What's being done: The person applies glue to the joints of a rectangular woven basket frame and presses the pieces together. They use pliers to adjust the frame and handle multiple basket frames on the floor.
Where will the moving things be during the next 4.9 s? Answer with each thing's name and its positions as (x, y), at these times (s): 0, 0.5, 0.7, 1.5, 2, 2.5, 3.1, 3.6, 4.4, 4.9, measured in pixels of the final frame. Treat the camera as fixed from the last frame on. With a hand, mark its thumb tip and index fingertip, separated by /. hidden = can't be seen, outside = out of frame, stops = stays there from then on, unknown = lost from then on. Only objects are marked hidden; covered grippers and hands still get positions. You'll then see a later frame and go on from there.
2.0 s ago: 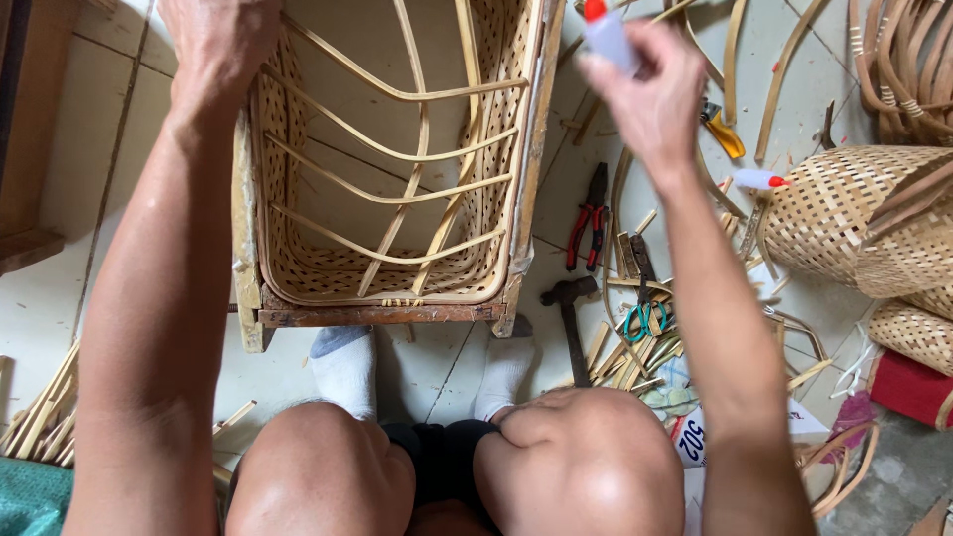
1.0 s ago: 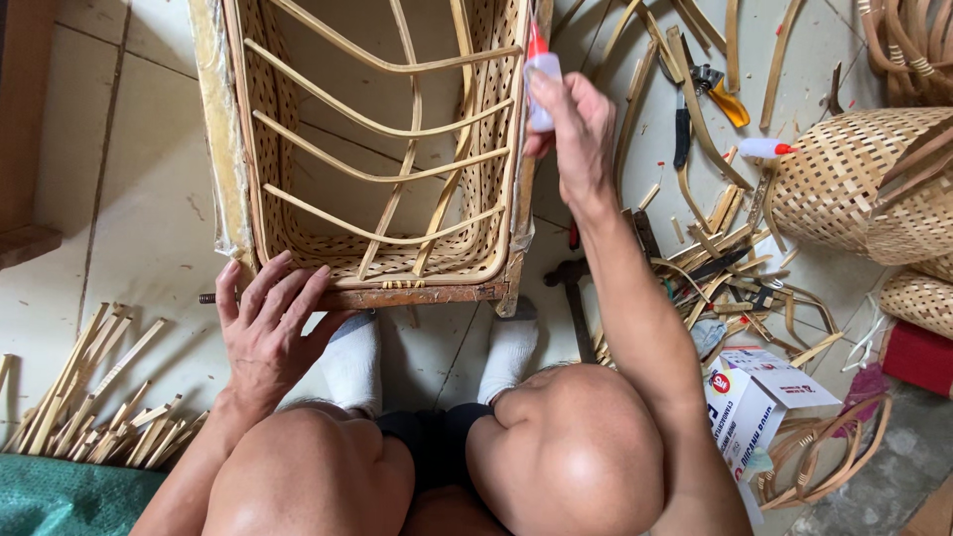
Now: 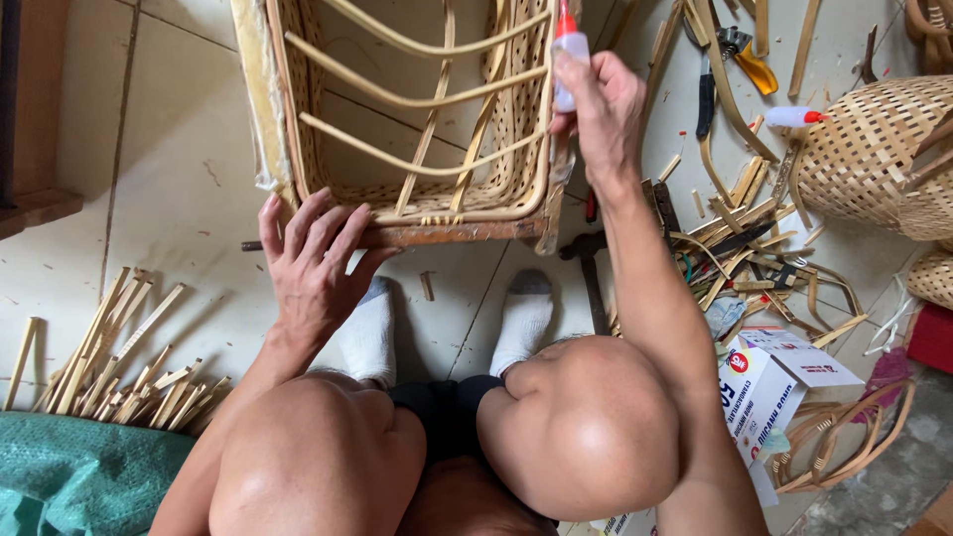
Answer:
small glue bottle with red nozzle: (569, 63) (564, 60) (564, 132) (558, 190) (553, 260) (541, 214) (522, 206) (490, 205) (436, 208) (416, 211)
rectangular woven basket in wooden mold: (414, 77) (412, 81) (410, 85) (415, 101) (413, 122) (397, 117) (392, 117) (386, 112) (377, 92) (376, 92)
left hand: (389, 248)/(363, 208) (387, 243)/(364, 203) (387, 243)/(364, 203) (387, 243)/(362, 204) (383, 244)/(355, 206) (288, 208)/(253, 164) (288, 208)/(253, 163) (286, 209)/(254, 166) (284, 215)/(247, 172) (283, 215)/(248, 174)
right hand: (568, 63)/(566, 81) (562, 61)/(559, 81) (560, 121)/(560, 139) (556, 189)/(556, 204) (550, 264)/(551, 265) (543, 231)/(550, 194) (530, 218)/(531, 192) (499, 216)/(494, 188) (447, 217)/(437, 192) (430, 222)/(418, 195)

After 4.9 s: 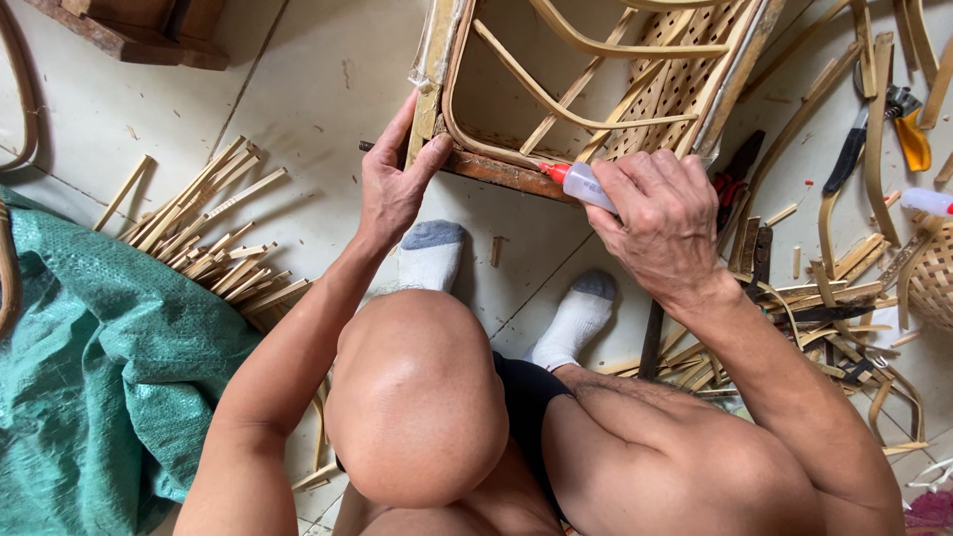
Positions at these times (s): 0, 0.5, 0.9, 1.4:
small glue bottle with red nozzle: (585, 185) (554, 176) (550, 175) (506, 57)
rectangular woven basket in wooden mold: (588, 52) (602, 37) (616, 28) (613, 30)
right hand: (591, 202)/(599, 169) (561, 191)/(565, 156) (560, 194)/(562, 156) (531, 30)/(513, 15)

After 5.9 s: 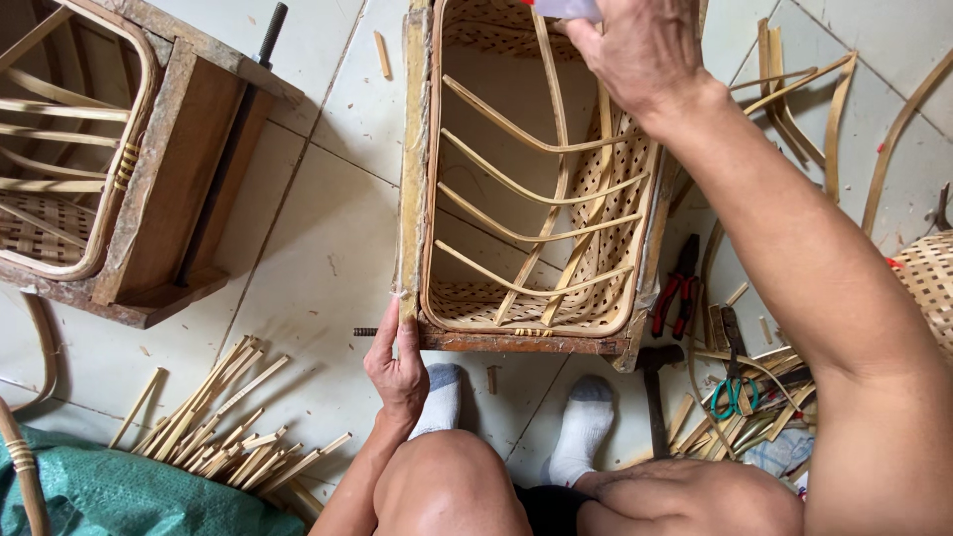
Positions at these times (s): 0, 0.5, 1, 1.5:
small glue bottle with red nozzle: (566, 6) (585, 4) (603, 2) (613, 5)

